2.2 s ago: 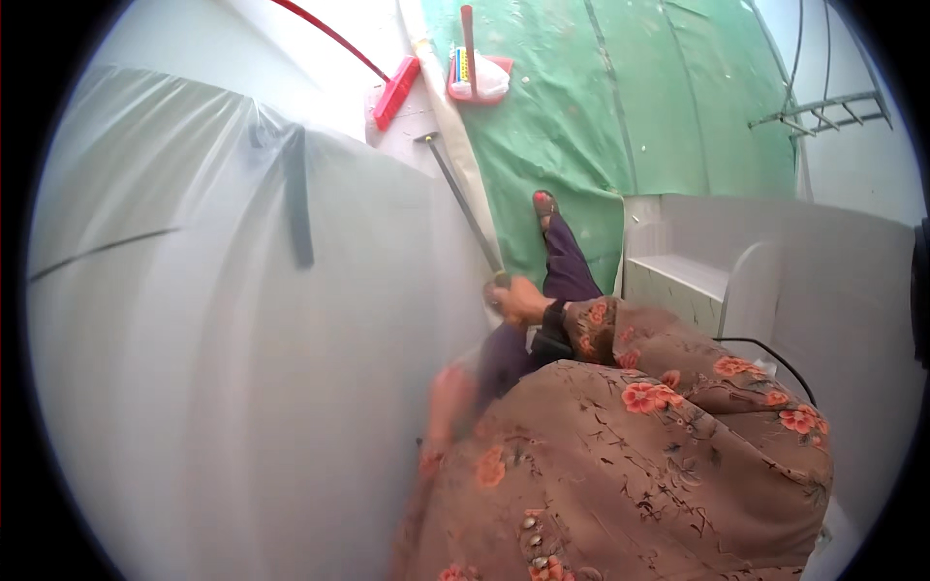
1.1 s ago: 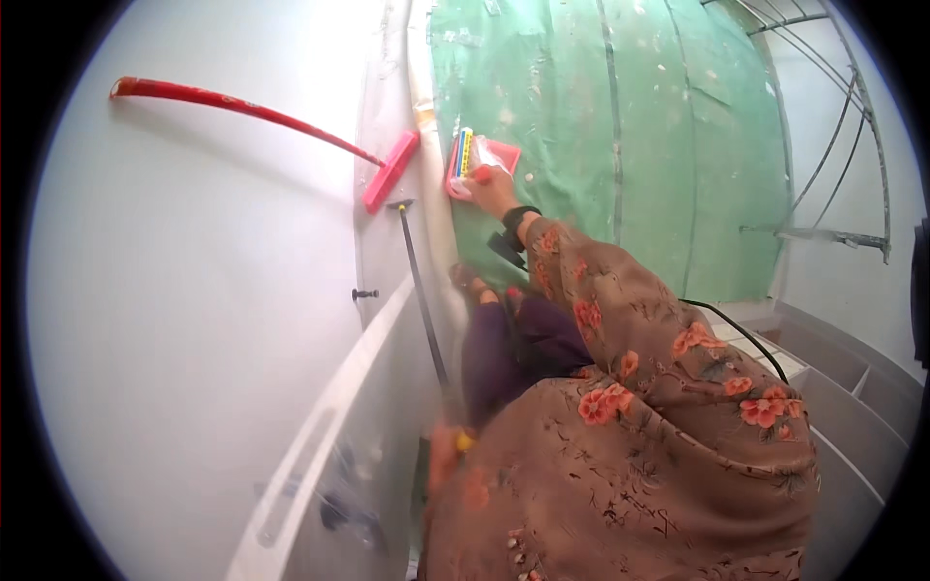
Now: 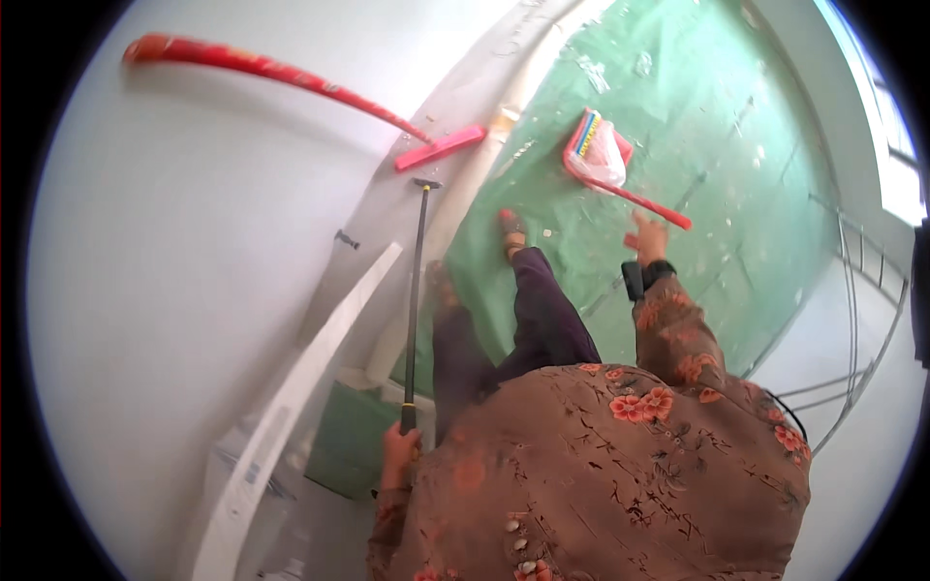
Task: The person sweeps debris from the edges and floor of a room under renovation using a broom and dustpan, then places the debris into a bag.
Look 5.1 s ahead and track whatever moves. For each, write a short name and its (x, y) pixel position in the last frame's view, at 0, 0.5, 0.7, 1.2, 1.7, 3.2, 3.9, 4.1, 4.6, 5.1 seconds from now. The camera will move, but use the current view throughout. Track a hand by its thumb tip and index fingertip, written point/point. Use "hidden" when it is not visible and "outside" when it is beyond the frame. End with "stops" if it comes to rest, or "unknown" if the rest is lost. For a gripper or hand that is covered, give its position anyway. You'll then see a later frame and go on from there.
long black floor scraper with yellow grip: (413, 312) (428, 321) (426, 327) (420, 331) (428, 314) (454, 287) (358, 300) (358, 294) (356, 315) (331, 385)
red broom with pink head: (312, 83) (366, 120) (384, 122) (477, 92) (488, 84) stops
white plastic-covered door: (291, 414) (291, 414) (291, 414) (291, 414) (291, 414) (305, 543) (341, 533) (342, 529) (346, 525) (351, 524)
left hand: (419, 426)/(416, 429) (449, 437)/(445, 434) (449, 440)/(446, 437) (448, 440)/(447, 439) (474, 413)/(477, 416) (337, 496)/(313, 496) (402, 523)/(396, 519) (407, 527)/(405, 524) (413, 525)/(411, 524) (421, 527)/(418, 526)
right hand: (624, 212)/(626, 209) (336, 117)/(359, 91) (359, 103)/(381, 99) (450, 83)/(458, 80) (461, 314)/(460, 307) (550, 289)/(546, 275) (401, 276)/(393, 265) (401, 264)/(390, 254) (399, 291)/(389, 279) (353, 378)/(357, 377)

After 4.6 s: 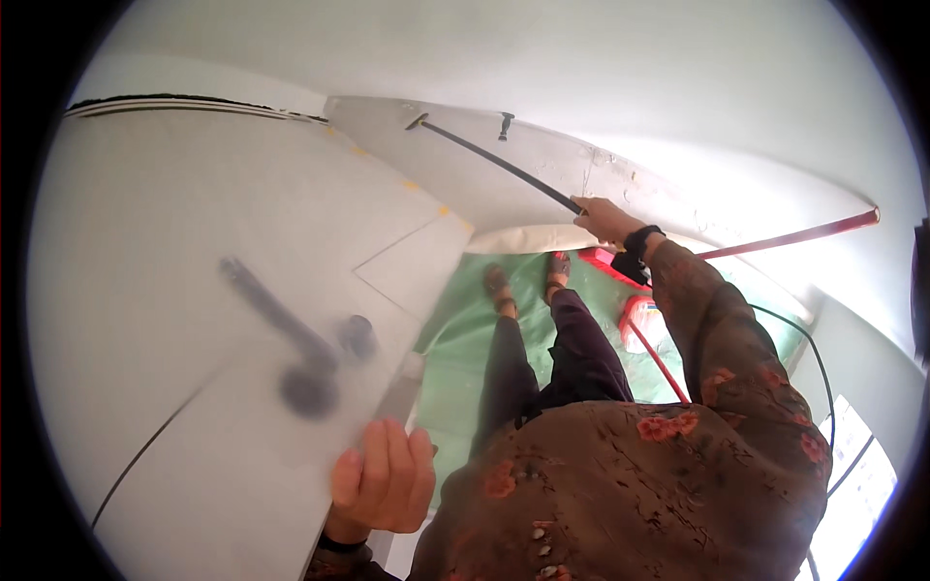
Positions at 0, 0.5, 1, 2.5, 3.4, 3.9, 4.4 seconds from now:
long black floor scraper with yellow grip: (510, 167) (400, 156) (362, 150) (481, 205) (404, 171) (524, 208) (421, 181)
white plastic-covered door: (247, 305) (236, 305) (235, 306) (221, 338) (224, 338) (218, 340) (226, 336)
left hand: (411, 439)/(408, 434) (401, 447)/(397, 440) (393, 463)/(385, 452) (377, 466)/(380, 458) (376, 466)/(372, 456) (373, 459)/(377, 453) (364, 459)/(361, 450)
right hand: (577, 216)/(573, 198) (432, 186)/(428, 191) (375, 157)/(369, 167) (547, 274)/(549, 266) (446, 208)/(455, 210) (578, 274)/(577, 270) (471, 219)/(475, 219)

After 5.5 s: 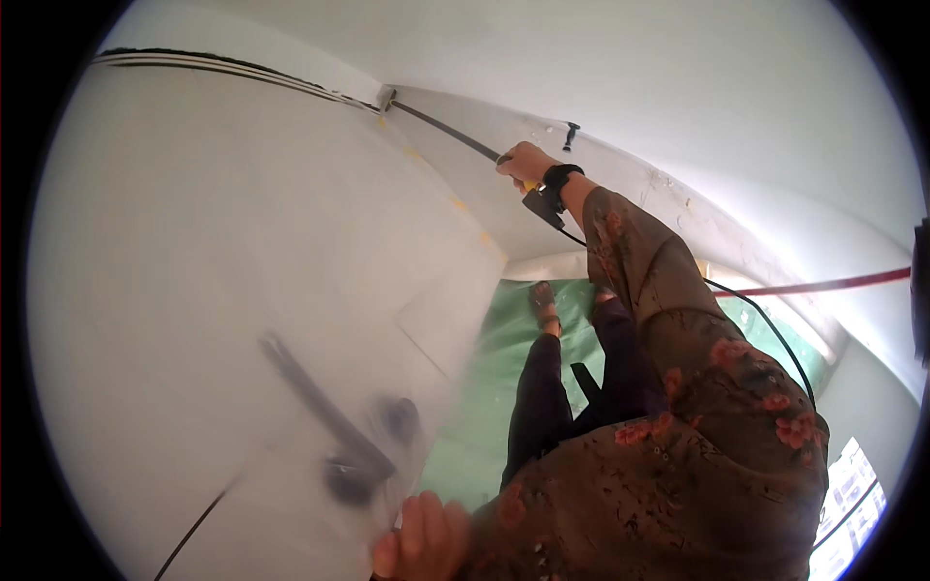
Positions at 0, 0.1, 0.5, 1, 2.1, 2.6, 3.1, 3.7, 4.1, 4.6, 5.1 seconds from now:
long black floor scraper with yellow grip: (462, 138) (476, 148) (582, 210) (666, 284) (658, 274) (681, 273) (755, 330) (697, 300) (781, 332) (734, 356) (649, 327)
white plastic-covered door: (276, 334) (282, 334) (283, 342) (280, 356) (303, 332) (344, 299) (376, 309) (368, 321) (377, 321) (374, 343) (374, 343)
left hand: (455, 509)/(450, 500) (452, 508)/(449, 499) (453, 502)/(455, 495) (471, 497)/(477, 487) (519, 481)/(526, 466) (526, 459)/(534, 447) (567, 442)/(571, 433) (567, 434)/(575, 422) (572, 427)/(580, 418) (609, 384)/(608, 375) (634, 370)/(632, 363)
right hand: (504, 168)/(513, 173) (520, 185)/(527, 194) (636, 283)/(636, 283) (693, 386)/(694, 371) (695, 363)/(695, 354) (712, 358)/(710, 347) (763, 410)/(761, 397) (731, 372)/(731, 361) (798, 401)/(796, 391) (738, 407)/(732, 403) (757, 298)/(758, 294)

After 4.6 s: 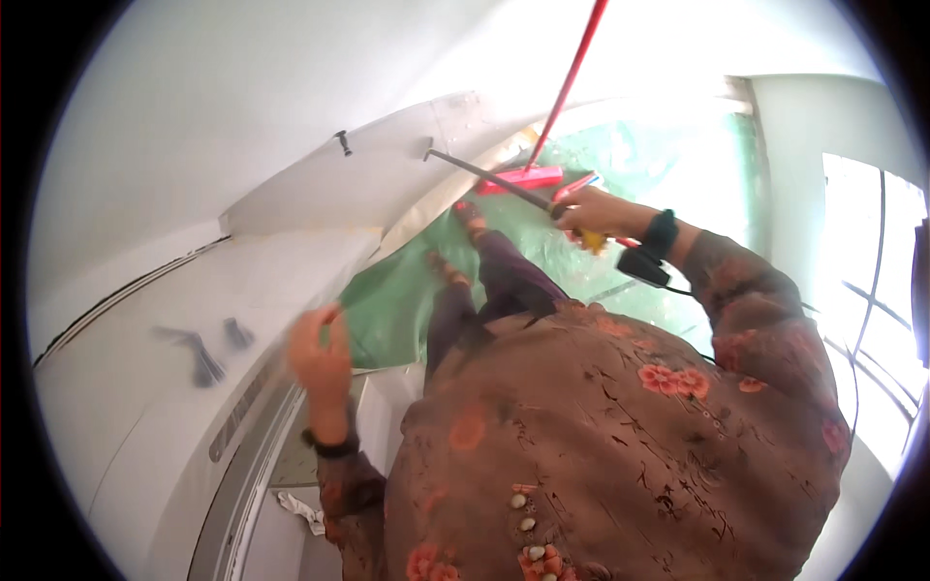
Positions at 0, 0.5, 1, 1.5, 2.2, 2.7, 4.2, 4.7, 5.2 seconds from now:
long black floor scraper with yellow grip: (513, 189) (428, 233) (434, 300) (436, 341) (442, 317) (435, 311) (437, 316) (432, 325) (432, 308)
red broom with pink head: (565, 87) (565, 87) (611, 88) (524, 90) (392, 159) (333, 203) (494, 168) (555, 167) (580, 147)
left hand: (339, 309)/(339, 304) (440, 272)/(444, 267) (476, 382)/(466, 364) (477, 404)/(478, 397) (504, 397)/(497, 388) (510, 393)/(497, 380) (507, 404)/(500, 399) (469, 407)/(477, 406) (475, 397)/(474, 387)
right hand: (565, 223)/(560, 225) (512, 125)/(516, 120) (604, 84)/(604, 84) (558, 78)/(565, 67) (407, 154)/(430, 152) (340, 204)/(361, 204) (513, 173)/(503, 163) (586, 175)/(578, 165) (594, 152)/(586, 144)

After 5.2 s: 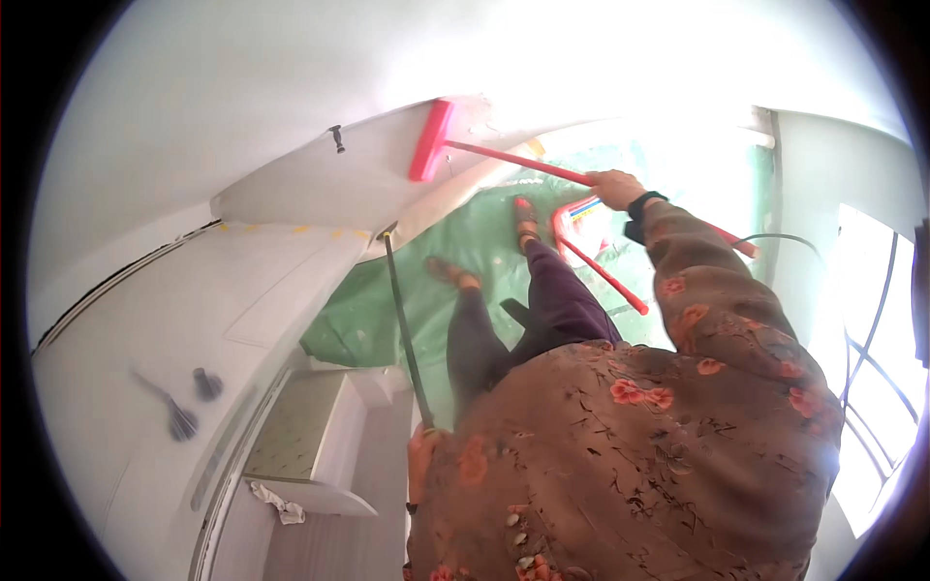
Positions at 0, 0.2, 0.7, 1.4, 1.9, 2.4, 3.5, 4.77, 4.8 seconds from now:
long black floor scraper with yellow grip: (404, 334) (415, 325) (432, 318) (464, 295) (452, 281) (471, 232) (444, 311) (447, 345) (447, 346)
red broom with pink head: (581, 179) (645, 176) (627, 197) (690, 182) (635, 226) (651, 220) (594, 199) (618, 182) (624, 182)
left hand: (437, 429)/(438, 417) (449, 422)/(447, 411) (464, 435)/(454, 424) (479, 415)/(469, 404) (448, 392)/(446, 373) (453, 329)/(453, 319) (457, 407)/(456, 406) (475, 457)/(468, 439) (476, 461)/(468, 443)
right hand: (596, 186)/(590, 175) (664, 188)/(659, 179) (650, 212)/(643, 198) (709, 217)/(710, 206) (661, 259)/(659, 248) (673, 259)/(670, 251) (609, 207)/(603, 198) (633, 193)/(630, 187) (642, 195)/(639, 189)

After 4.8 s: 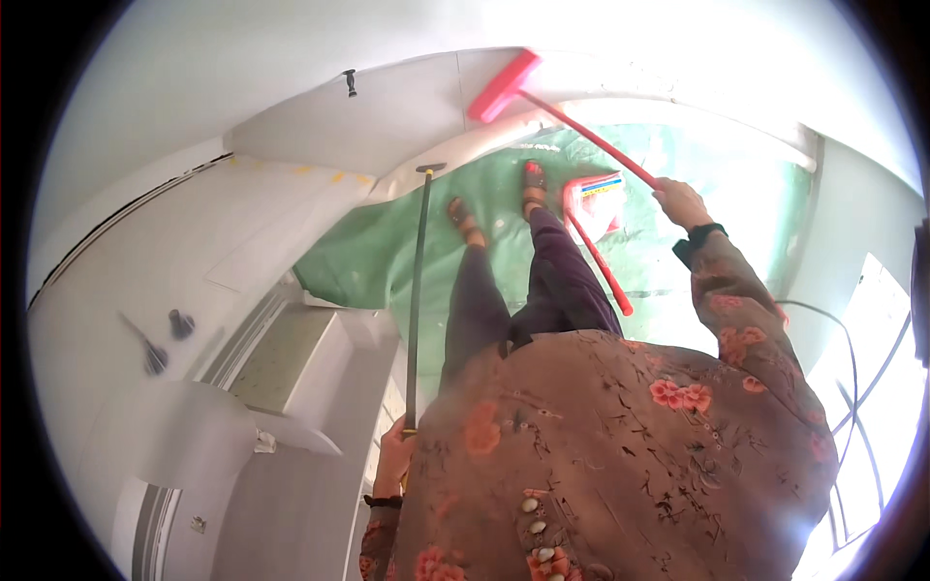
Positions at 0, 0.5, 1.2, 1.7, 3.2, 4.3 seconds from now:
long black floor scraper with yellow grip: (414, 308) (426, 268) (448, 235) (468, 214) (455, 62) (483, 31)
red broom with pink head: (635, 168) (666, 184) (731, 243) (676, 317) (749, 317) (740, 329)
left hand: (420, 427)/(418, 407) (421, 389)/(421, 373) (423, 358)/(425, 343) (444, 347)/(446, 345) outside (587, 242)/(608, 232)
right hand: (651, 186)/(651, 179) (671, 191)/(671, 186) (733, 265)/(731, 264) (677, 335)/(673, 337) (755, 339)/(757, 338) (744, 347)/(745, 344)

